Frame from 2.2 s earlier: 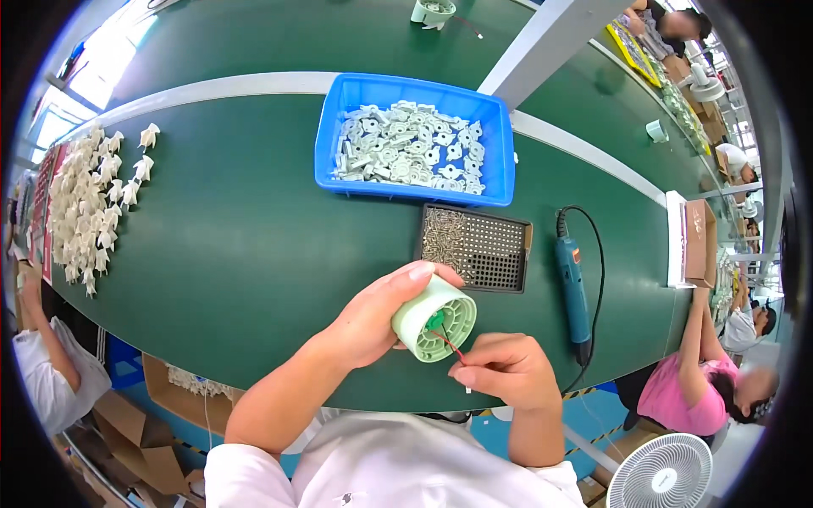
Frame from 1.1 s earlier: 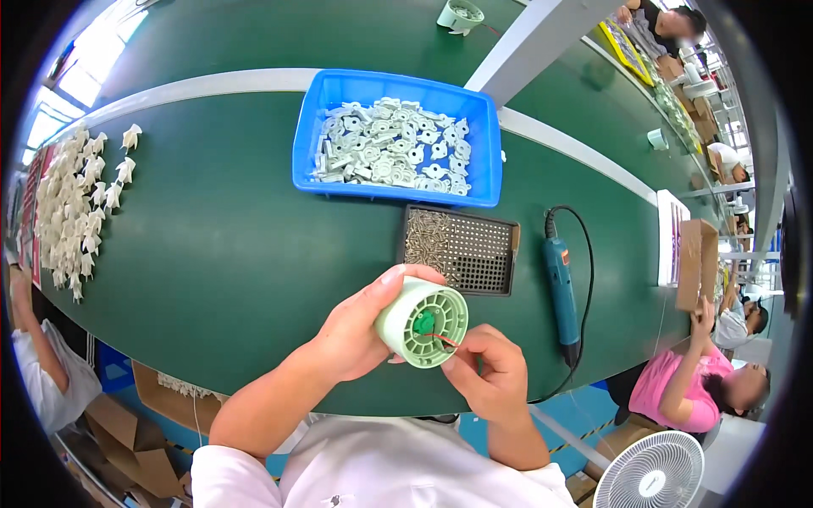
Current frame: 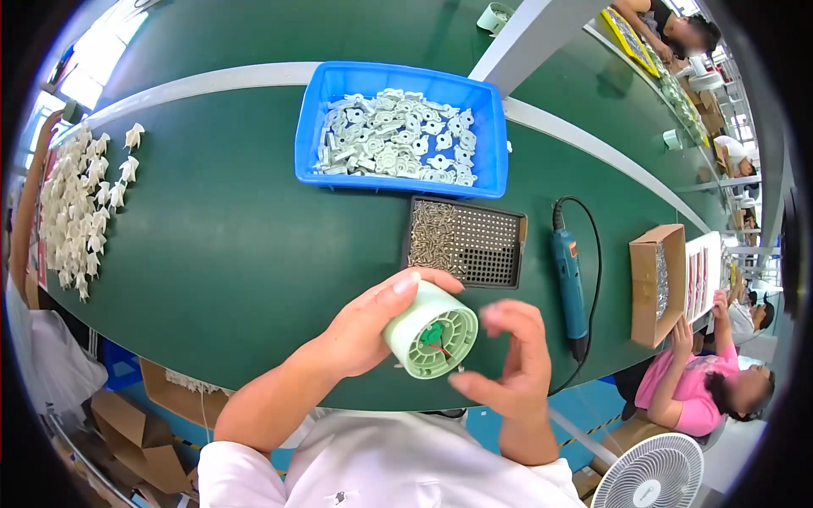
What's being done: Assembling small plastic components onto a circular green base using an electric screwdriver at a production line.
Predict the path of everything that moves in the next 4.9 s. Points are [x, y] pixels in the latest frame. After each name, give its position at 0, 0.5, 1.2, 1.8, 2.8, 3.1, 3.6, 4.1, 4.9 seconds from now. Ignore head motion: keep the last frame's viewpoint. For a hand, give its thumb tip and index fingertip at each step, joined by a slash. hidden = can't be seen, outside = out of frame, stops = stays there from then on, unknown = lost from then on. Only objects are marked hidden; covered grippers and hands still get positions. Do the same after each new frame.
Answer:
light green round base with wires: [431, 330] [454, 329] [454, 324] [456, 324] [454, 326] [457, 327] [460, 319] [462, 325] [473, 325]
teal electric screwdriver: [569, 284] [569, 284] [569, 284] [569, 284] [569, 284] [569, 284] [565, 276] [672, 336] [645, 272]
small pale plastic cover plate: hidden hidden [441, 191] [447, 322] [450, 323] [452, 323] [457, 318] [463, 322] [474, 325]
left hand: [411, 277]/[452, 285] [421, 167]/[423, 150] [438, 184]/[425, 179] [444, 328]/[436, 322] [444, 328]/[433, 319] [451, 327]/[436, 302] [416, 340]/[455, 319] [436, 353]/[467, 327] [438, 341]/[475, 329]
right hand: [447, 373]/[476, 320] [438, 364]/[479, 309] [425, 354]/[480, 302] [425, 356]/[478, 303] [424, 357]/[479, 302] [426, 356]/[476, 303] [571, 293]/[599, 277] [701, 330]/[685, 277] [629, 268]/[610, 222]

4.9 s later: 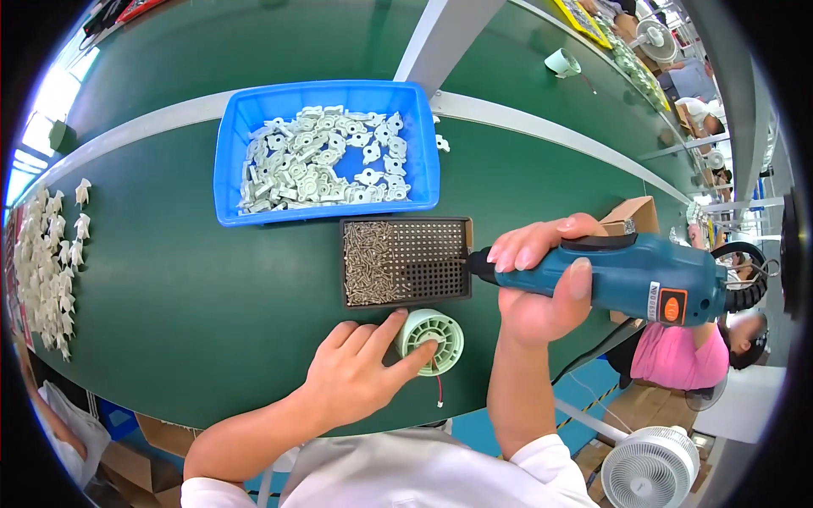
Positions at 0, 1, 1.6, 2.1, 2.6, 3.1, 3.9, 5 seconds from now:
light green round base with wires: [431, 340] [440, 340] [444, 338] [443, 337] [434, 331] outside outside outside
light green round base with wires: [62, 136] [62, 136] [62, 136] [62, 136] [62, 136] [62, 136] [62, 136] [315, 422]
teal electric screwdriver: [607, 276] [595, 404] [588, 403] [593, 406] [539, 245] [542, 253] stops
left hand: [398, 361]/[433, 345] [404, 364]/[438, 343] [402, 362]/[437, 342] [405, 362]/[438, 342] [413, 369]/[424, 332] [202, 72]/[190, 63] [207, 28]/[195, 17] [274, 338]/[355, 264]
right hand: [588, 272]/[563, 219] [588, 472]/[584, 377] [552, 468]/[548, 369] [581, 461]/[582, 378] [534, 273]/[559, 242] [483, 273]/[483, 270] [488, 283]/[489, 280] [516, 300]/[495, 292]

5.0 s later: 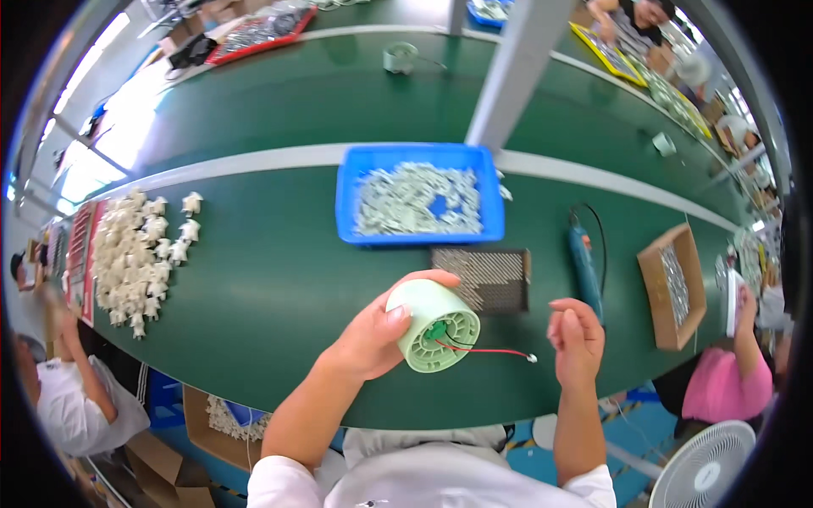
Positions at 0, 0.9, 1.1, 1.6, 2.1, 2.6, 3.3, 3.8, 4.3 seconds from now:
light green round base with wires: [433, 326] [458, 352] [461, 354] [460, 346] [459, 344] [462, 356] [471, 360] stops
left hand: [396, 304]/[447, 274] [453, 330]/[474, 320] [457, 328]/[476, 324] [438, 315]/[466, 312] [432, 297]/[471, 308] [471, 336]/[481, 329] [455, 320]/[465, 311] [421, 208]/[421, 198] [388, 280]/[392, 270]
right hand: [566, 313]/[550, 308] [483, 373]/[488, 360] [479, 376]/[488, 360] [477, 381]/[485, 360] [479, 394]/[482, 381] [476, 384]/[479, 372] [459, 394]/[495, 336] [458, 381]/[494, 333] [457, 383]/[491, 333]

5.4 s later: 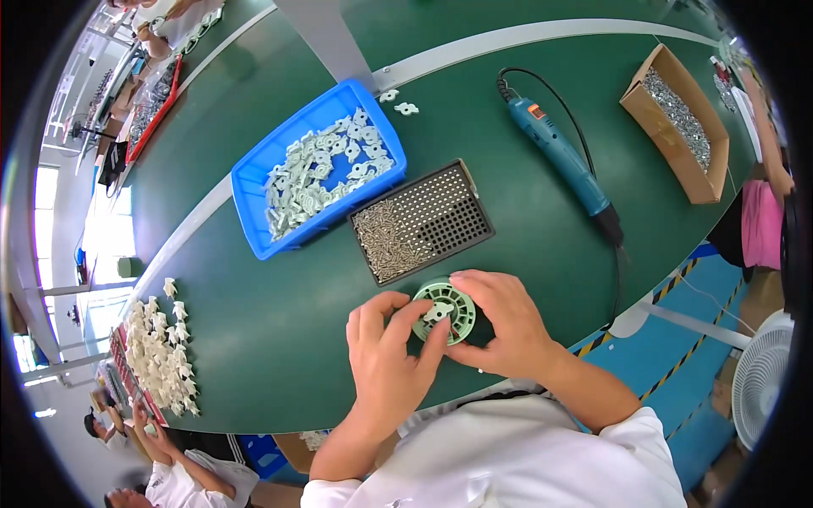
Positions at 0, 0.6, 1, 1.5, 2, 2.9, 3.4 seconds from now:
light green round base with wires: [443, 312] [442, 313] [445, 311] [455, 304] [473, 307] stops
teal electric screwdriver: [563, 160] [563, 160] [563, 160] [559, 146] [675, 253] [536, 151] [533, 141]
small pale plastic cover plate: [438, 311] [442, 308] [447, 306] [456, 300] [474, 304] stops
left hand: [438, 329]/[426, 308] [441, 310]/[414, 292] [443, 308]/[419, 289] [444, 334]/[456, 302] [451, 336]/[468, 308] [458, 337]/[471, 306] [459, 338]/[472, 307]
right hand: [450, 342]/[457, 280] [451, 343]/[457, 280] [453, 342]/[460, 278] [566, 179]/[588, 155] [756, 250]/[666, 126] [567, 184]/[480, 115] [574, 181]/[483, 104]

